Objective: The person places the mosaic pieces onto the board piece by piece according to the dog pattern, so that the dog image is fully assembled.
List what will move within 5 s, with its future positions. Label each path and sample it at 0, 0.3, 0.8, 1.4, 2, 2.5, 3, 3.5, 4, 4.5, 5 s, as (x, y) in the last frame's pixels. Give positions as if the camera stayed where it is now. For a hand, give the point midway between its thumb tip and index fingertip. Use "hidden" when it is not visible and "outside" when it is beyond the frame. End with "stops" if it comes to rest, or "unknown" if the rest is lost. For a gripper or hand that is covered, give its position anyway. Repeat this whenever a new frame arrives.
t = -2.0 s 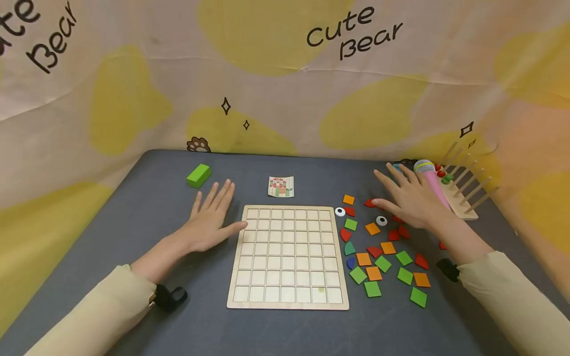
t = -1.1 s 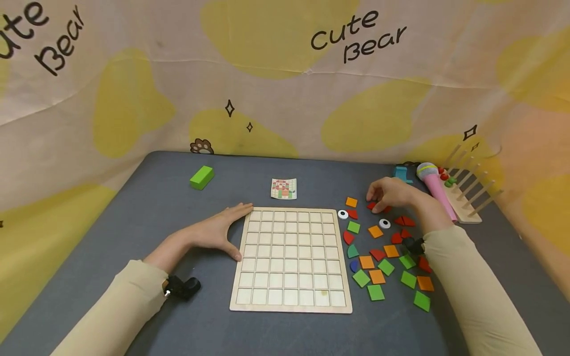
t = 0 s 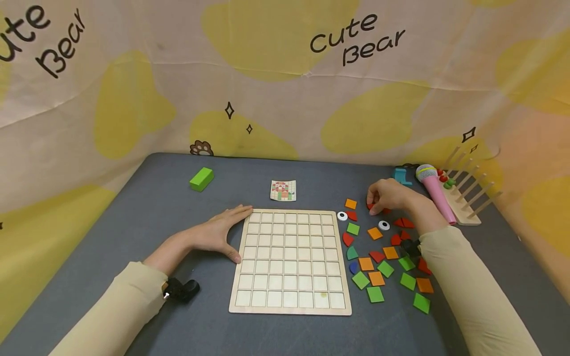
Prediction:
red quarter-circle mosaic piece: (371, 207) (356, 201) (304, 199) (270, 210) (267, 217) stops
right hand: (367, 210) (352, 202) (298, 199) (267, 207) (264, 215) (264, 216) (264, 216) (297, 194) (342, 198) (346, 201) (347, 204)

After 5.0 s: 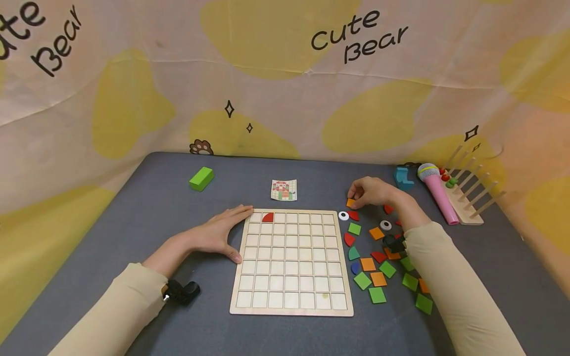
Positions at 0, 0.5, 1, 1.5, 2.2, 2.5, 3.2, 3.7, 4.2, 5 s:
orange square mosaic piece: (353, 203) (349, 202) (323, 197) (291, 206) (280, 217) stops
right hand: (348, 204) (347, 200) (319, 196) (286, 203) (275, 214) (274, 215) (274, 216) (287, 204) (332, 200) (352, 214)

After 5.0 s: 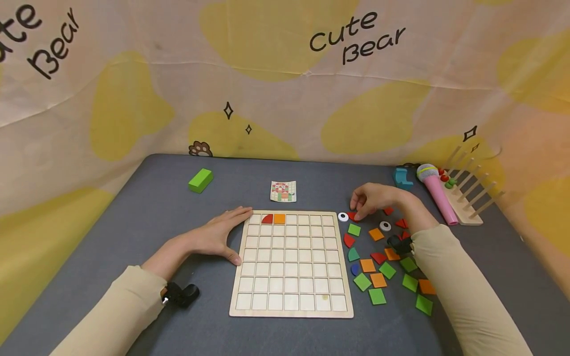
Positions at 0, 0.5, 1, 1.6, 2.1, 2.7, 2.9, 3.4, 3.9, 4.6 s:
red quarter-circle mosaic piece: (354, 216) (353, 214) (355, 206) (334, 199) (307, 202) (292, 211) (290, 214) (290, 218) stops
right hand: (351, 215) (351, 216) (353, 207) (328, 198) (299, 204) (285, 213) (285, 217) stops

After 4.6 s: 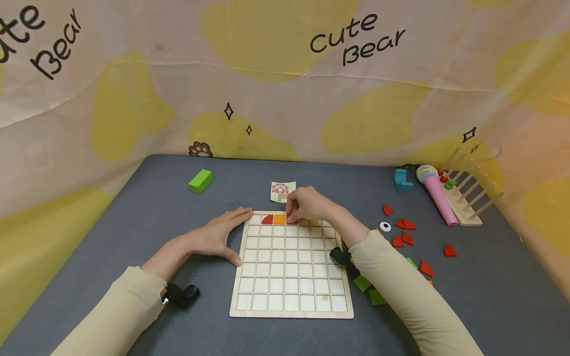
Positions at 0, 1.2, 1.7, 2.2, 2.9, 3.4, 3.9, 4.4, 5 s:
red quarter-circle mosaic piece: (387, 210) (387, 210) (387, 210) (387, 209) (385, 208) (353, 201) (303, 207) (268, 215) (254, 228)
right hand: (284, 219) (373, 202) (384, 209) (383, 211) (382, 211) (349, 200) (299, 205) (263, 217) (251, 224)

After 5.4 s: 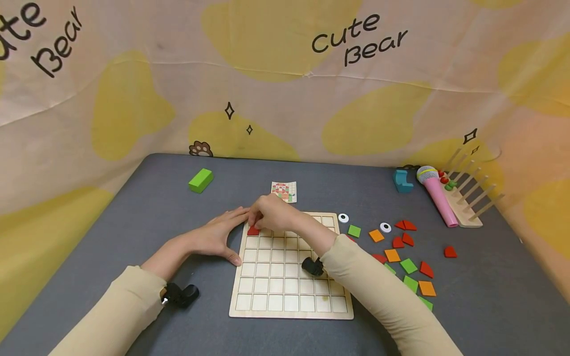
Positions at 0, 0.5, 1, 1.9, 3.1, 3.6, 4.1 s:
green square mosaic piece: (354, 230) (354, 230) (354, 230) (354, 230) (355, 230) (351, 226) (316, 225)
right hand: (250, 227) (250, 229) (251, 226) (342, 217) (353, 232) (348, 226) (311, 224)

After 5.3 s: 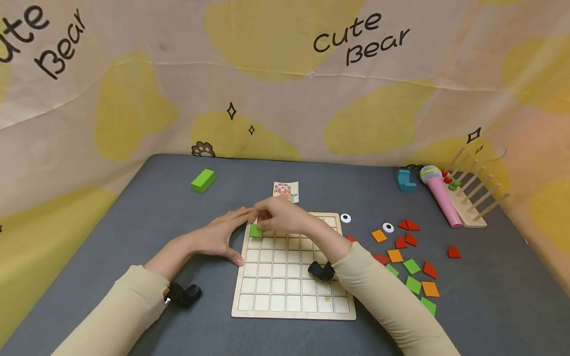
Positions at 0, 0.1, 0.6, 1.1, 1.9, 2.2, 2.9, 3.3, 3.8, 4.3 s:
right hand: (251, 226) (251, 228) (251, 236) (250, 238) (251, 239) (266, 224) (337, 227) (349, 241) stops

